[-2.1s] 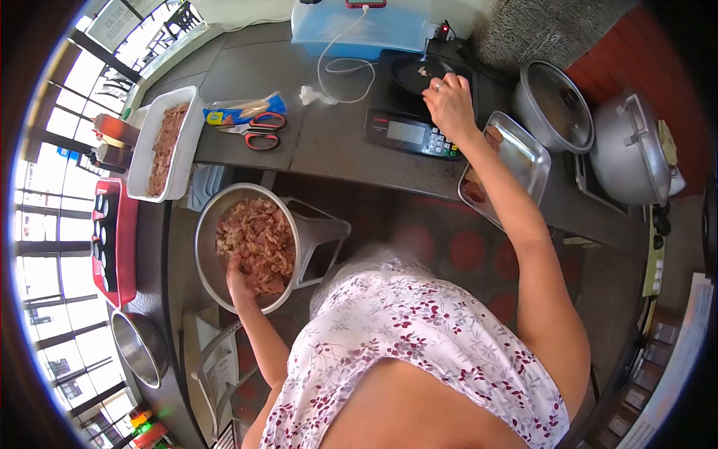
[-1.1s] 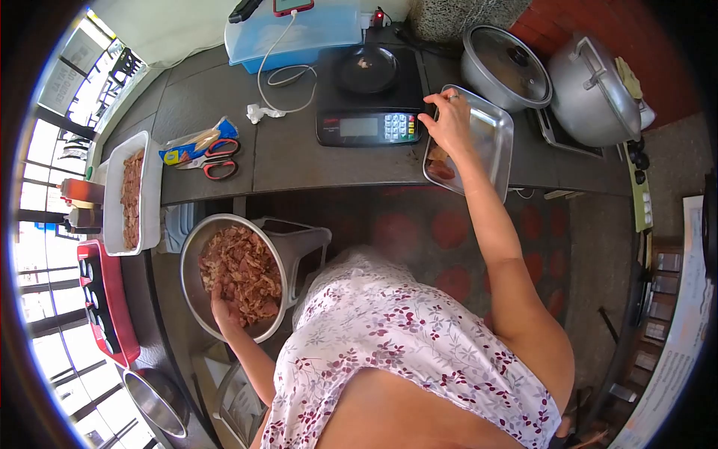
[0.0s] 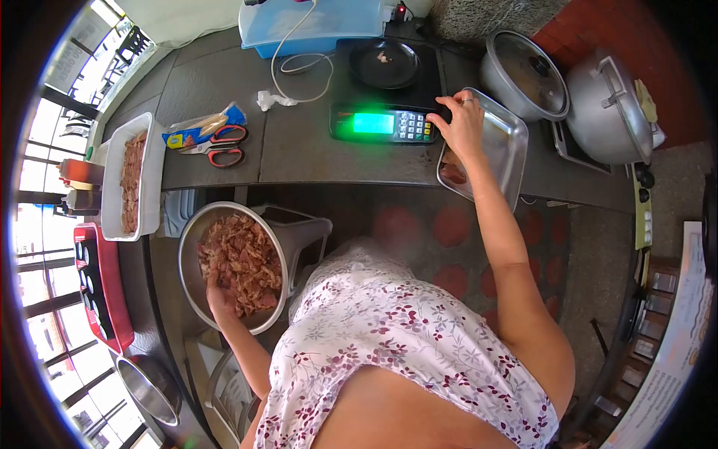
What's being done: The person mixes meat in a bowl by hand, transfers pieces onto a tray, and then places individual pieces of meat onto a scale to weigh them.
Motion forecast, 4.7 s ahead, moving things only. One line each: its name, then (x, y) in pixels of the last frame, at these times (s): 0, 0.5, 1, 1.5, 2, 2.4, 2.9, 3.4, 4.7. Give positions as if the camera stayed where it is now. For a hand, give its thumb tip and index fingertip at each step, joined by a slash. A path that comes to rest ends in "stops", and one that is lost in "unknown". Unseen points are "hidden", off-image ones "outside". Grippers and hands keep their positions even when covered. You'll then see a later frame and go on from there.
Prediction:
small black plate: (384, 64) (384, 64) (384, 64) (384, 64) (384, 64) (384, 64) (384, 64) (383, 63) (291, 148)
right hand: (431, 113)/(440, 95) (449, 120)/(445, 109) (431, 119)/(440, 96) (431, 120)/(439, 96) (432, 118)/(440, 96) (432, 118)/(440, 93) (431, 117)/(440, 95) (399, 88)/(399, 82) (429, 123)/(429, 88)

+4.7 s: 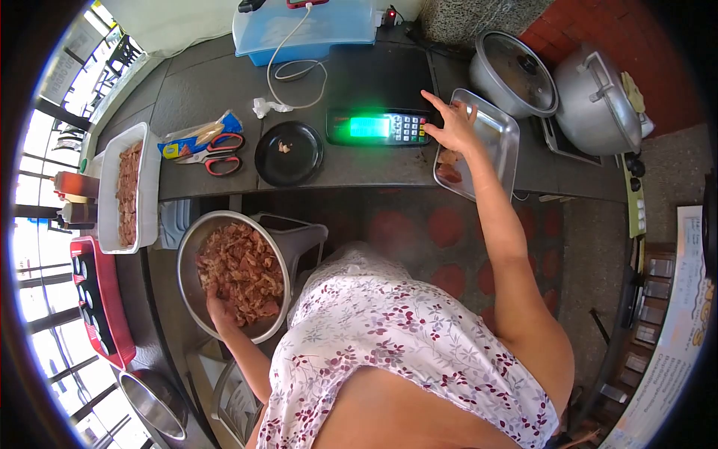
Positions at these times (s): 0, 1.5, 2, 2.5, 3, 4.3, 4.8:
left hand: (212, 281)/(214, 275) (210, 277)/(211, 270) (210, 278)/(211, 270) (207, 286)/(209, 278) (203, 307)/(203, 301) (208, 295)/(209, 288) (209, 288)/(209, 281)
right hand: (424, 125)/(423, 91) (424, 124)/(425, 91) (422, 109)/(425, 86) (421, 67)/(433, 67) (424, 60)/(417, 59) (423, 120)/(418, 82) (419, 118)/(417, 84)

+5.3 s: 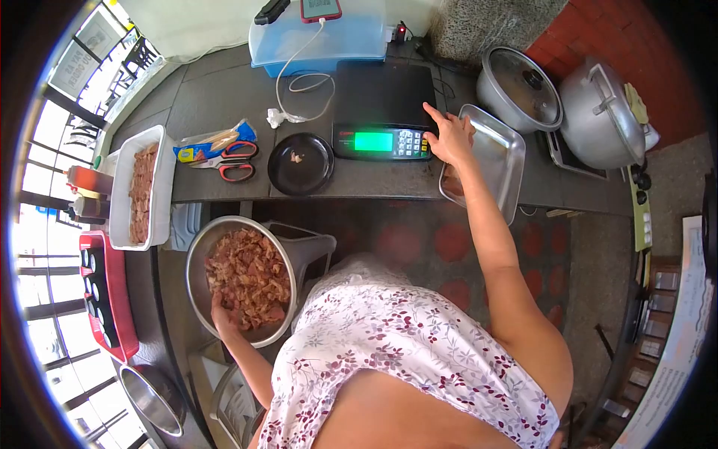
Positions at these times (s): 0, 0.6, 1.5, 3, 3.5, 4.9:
left hand: (217, 290)/(219, 284) (215, 293)/(216, 286) (213, 290)/(215, 284) (217, 300)/(213, 295) (302, 166)/(288, 146) (335, 112)/(327, 97)
right hand: (425, 133)/(424, 101) (426, 132)/(426, 100) (424, 138)/(426, 103) (457, 151)/(468, 122) (436, 139)/(446, 108) (435, 144)/(441, 134)

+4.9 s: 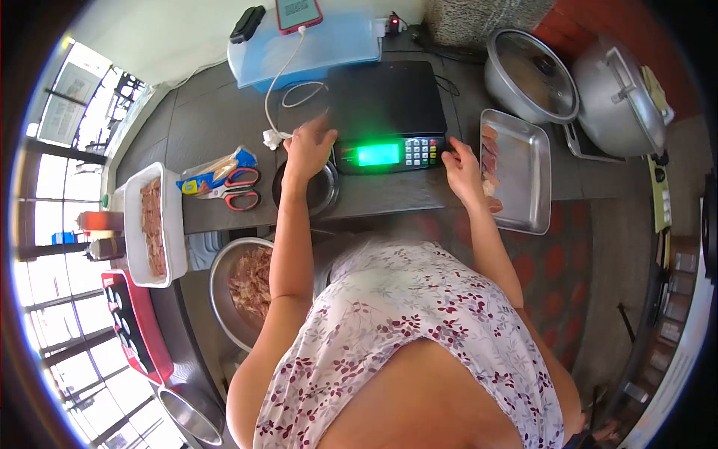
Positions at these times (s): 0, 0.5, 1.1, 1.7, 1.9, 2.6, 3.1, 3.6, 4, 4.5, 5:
small black plate: (307, 187) (307, 187) (303, 199) (359, 93) (372, 88) (384, 94) stops
left hand: (332, 130)/(322, 113) (251, 208)/(248, 206) (276, 214)/(273, 212) (316, 97)/(312, 93) (330, 86)/(328, 84) (347, 88)/(341, 84) (349, 93)/(346, 91) (335, 87)/(329, 87) (444, 162)/(445, 155) (480, 197)/(482, 185) (481, 196)/(485, 181)
right hand: (444, 151)/(450, 137) (458, 158)/(455, 137) (506, 152)/(503, 133) (566, 172)/(565, 157) (569, 182)/(570, 166) (570, 188)/(571, 173) (569, 191)/(571, 177) (558, 182)/(558, 167) (504, 202)/(501, 194) (499, 208)/(494, 201) (496, 177)/(493, 172)

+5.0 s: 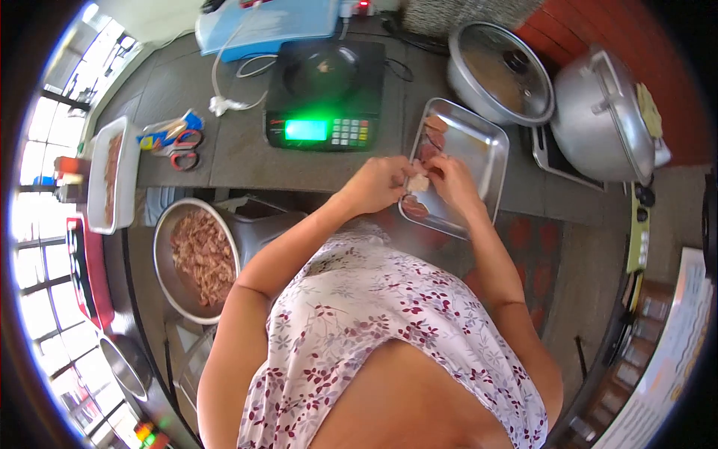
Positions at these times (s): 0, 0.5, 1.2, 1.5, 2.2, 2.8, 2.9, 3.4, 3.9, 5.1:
left hand: (401, 185)/(410, 170) (277, 205)/(278, 201) (186, 225)/(187, 225) (169, 225)/(171, 223) (170, 231)/(171, 228) (178, 233)/(178, 230) (177, 233)/(177, 230) (178, 231)/(178, 228) (201, 168)/(200, 166) (281, 63)/(276, 59)
right hand: (431, 170)/(430, 165) (445, 156)/(443, 149) (355, 110)/(349, 92) (328, 96)/(325, 91) (324, 89)/(324, 85) (327, 96)/(327, 95) (328, 98)/(328, 96) (446, 109)/(448, 106) (440, 125)/(447, 120) (455, 116)/(450, 108)

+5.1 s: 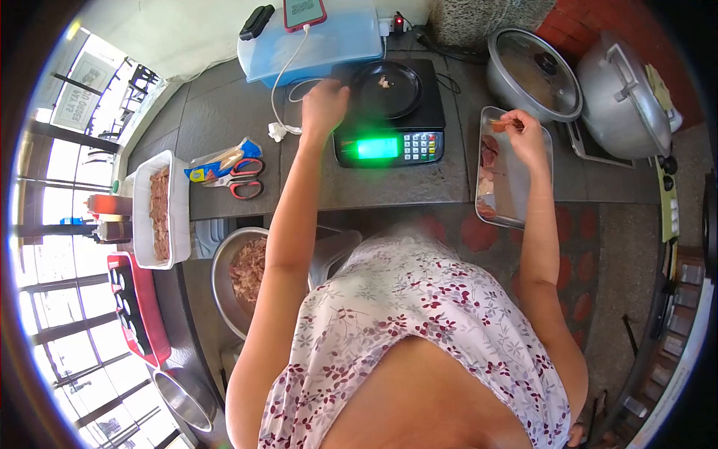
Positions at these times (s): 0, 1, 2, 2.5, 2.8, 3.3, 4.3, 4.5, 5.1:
small black plate: (385, 90) (388, 88) (381, 93) (389, 92) (391, 94) (390, 93) (375, 94) (371, 91) (370, 97)
small pinkish slice of raw meat: (499, 126) (505, 138) (420, 80) (455, 91) (494, 110) (511, 120) stops
left hand: (346, 85)/(337, 82) (354, 88)/(349, 77) (326, 96)/(321, 91) (360, 92)/(354, 83) (361, 90)/(355, 82) (355, 83)/(345, 79) (341, 98)/(336, 87) (337, 97)/(331, 86) (334, 103)/(328, 90)
right hand: (509, 122)/(504, 115) (514, 133)/(509, 129) (428, 67)/(424, 64) (466, 81)/(460, 77) (501, 102)/(496, 96) (518, 113)/(514, 108) (518, 116)/(515, 113) stops

